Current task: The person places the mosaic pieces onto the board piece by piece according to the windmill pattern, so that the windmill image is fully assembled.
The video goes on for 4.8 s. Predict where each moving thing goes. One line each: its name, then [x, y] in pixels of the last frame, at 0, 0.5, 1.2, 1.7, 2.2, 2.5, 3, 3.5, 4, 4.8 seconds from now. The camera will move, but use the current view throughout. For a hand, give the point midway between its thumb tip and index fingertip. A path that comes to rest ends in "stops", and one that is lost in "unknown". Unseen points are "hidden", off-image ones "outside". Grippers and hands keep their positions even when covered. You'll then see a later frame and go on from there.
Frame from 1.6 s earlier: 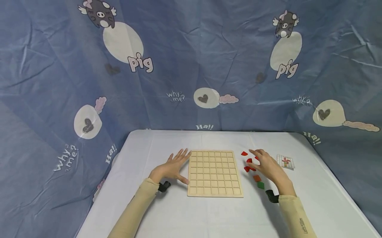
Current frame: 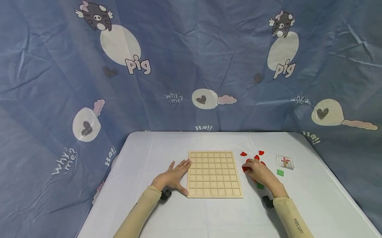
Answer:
red quarter-circle mosaic piece: [245, 169] [242, 168] [243, 168] [244, 167] [244, 168] [244, 168] [244, 169] [243, 168] [231, 159] [214, 159]
right hand: [241, 169] [238, 169] [240, 168] [239, 168] [239, 168] [240, 169] [240, 169] [239, 168] [227, 160] [210, 159]

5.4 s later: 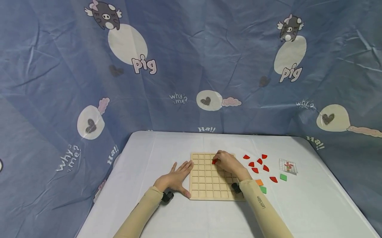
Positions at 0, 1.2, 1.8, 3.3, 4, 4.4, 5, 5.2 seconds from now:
right hand: [210, 162] [212, 161] [229, 159] [242, 158] [242, 161] stops

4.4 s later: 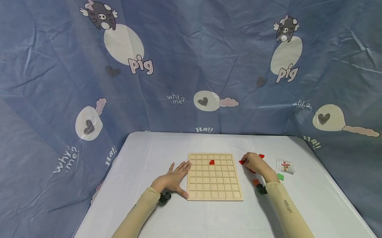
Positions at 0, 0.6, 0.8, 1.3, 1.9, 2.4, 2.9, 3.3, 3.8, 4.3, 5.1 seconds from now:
red quarter-circle mosaic piece: [242, 162] [242, 162] [242, 161] [241, 162] [239, 161] [234, 161] [226, 164] [217, 165] [212, 167] stops
right hand: [239, 163] [238, 163] [238, 163] [237, 163] [235, 162] [229, 162] [221, 165] [212, 166] [208, 168] stops

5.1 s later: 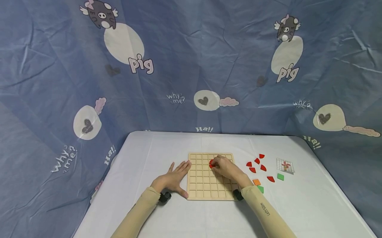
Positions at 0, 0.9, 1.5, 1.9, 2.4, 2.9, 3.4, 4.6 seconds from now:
right hand: [208, 167] [208, 167] [213, 163] [222, 159] [242, 155] [250, 162] [248, 170] [246, 168]

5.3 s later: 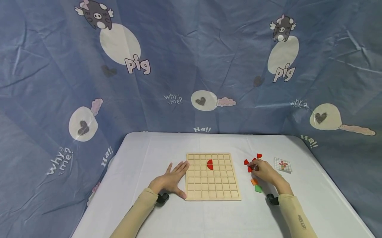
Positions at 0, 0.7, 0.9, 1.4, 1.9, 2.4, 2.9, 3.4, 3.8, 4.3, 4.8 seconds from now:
red quarter-circle mosaic piece: [249, 170] [248, 170] [248, 169] [244, 167] [230, 164] [218, 166] stops
right hand: [246, 169] [245, 170] [245, 169] [241, 167] [226, 165] [215, 167] stops

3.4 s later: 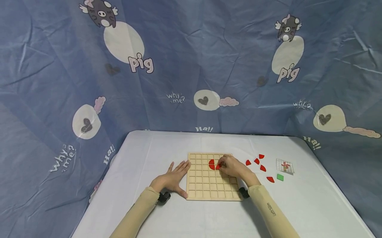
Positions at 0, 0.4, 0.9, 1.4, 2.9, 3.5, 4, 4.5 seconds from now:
right hand: [215, 167] [214, 167] [214, 167] [214, 168] [241, 162] [245, 163] stops

